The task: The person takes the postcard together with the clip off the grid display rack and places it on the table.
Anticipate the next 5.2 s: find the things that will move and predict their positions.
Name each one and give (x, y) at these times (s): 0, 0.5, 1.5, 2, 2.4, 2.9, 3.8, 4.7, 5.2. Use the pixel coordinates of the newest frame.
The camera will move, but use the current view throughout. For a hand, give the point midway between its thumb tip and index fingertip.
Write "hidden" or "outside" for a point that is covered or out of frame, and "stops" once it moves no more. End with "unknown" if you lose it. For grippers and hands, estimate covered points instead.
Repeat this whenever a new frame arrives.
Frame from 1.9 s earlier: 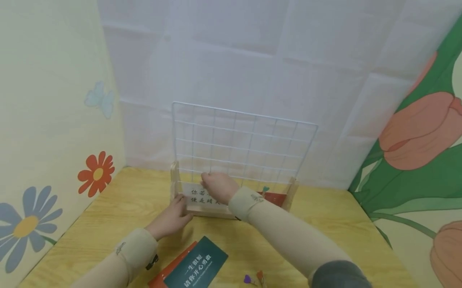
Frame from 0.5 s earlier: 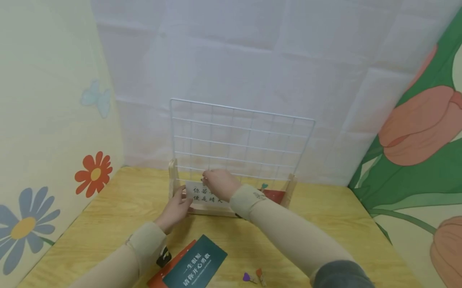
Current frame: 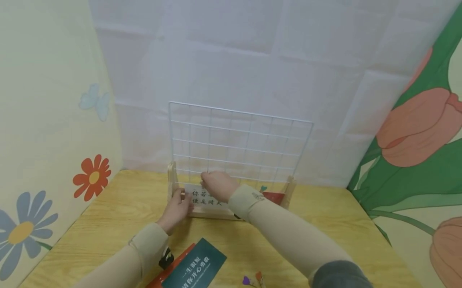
white postcard with black calligraphy: (204, 198) (205, 198) (204, 200) (199, 206) (195, 207) (194, 221) (189, 249) (184, 256) (186, 258)
wooden clip with teal ornament: (203, 183) (202, 184) (206, 182) (211, 186) (220, 194) (229, 207) (239, 242) (248, 259) (248, 267)
left hand: (181, 192) (180, 193) (180, 197) (173, 197) (169, 196) (171, 203) (177, 225) (179, 232) (182, 236)
right hand: (194, 185) (194, 185) (197, 184) (203, 189) (212, 197) (223, 210) (231, 241) (239, 266) (240, 270)

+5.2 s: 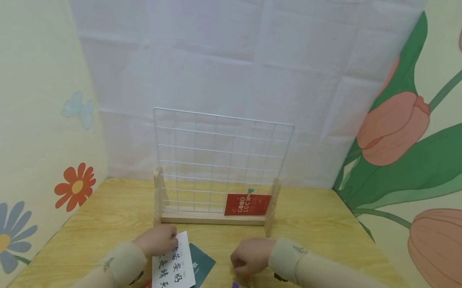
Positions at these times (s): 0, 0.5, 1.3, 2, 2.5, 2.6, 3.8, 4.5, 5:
white postcard with black calligraphy: (173, 264) (175, 268) (183, 267) stops
left hand: (170, 242) (179, 239) (206, 211) (212, 209) (218, 208) stops
right hand: (229, 273) (231, 274) (226, 226) (235, 193) (238, 191) (239, 190) (239, 194) stops

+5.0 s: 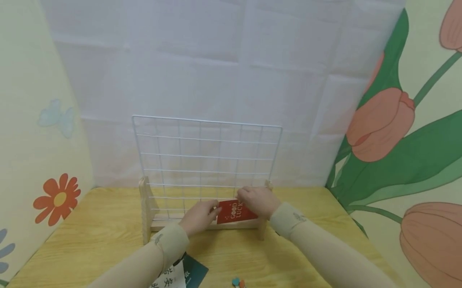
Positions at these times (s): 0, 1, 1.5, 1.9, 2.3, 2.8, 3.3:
red GOOD LUCK postcard: (236, 211) (230, 217) (223, 225) (212, 234) (200, 245) (193, 257) (193, 264)
wooden clip with green heart: hidden hidden (244, 245) (242, 251) (242, 260) (242, 270) (243, 279)
left hand: (213, 212) (204, 217) (195, 222) (183, 230) (172, 239) (166, 250) (162, 258)
right hand: (232, 199) (235, 219) (234, 242) (232, 247) (231, 256) (232, 266) (233, 274)

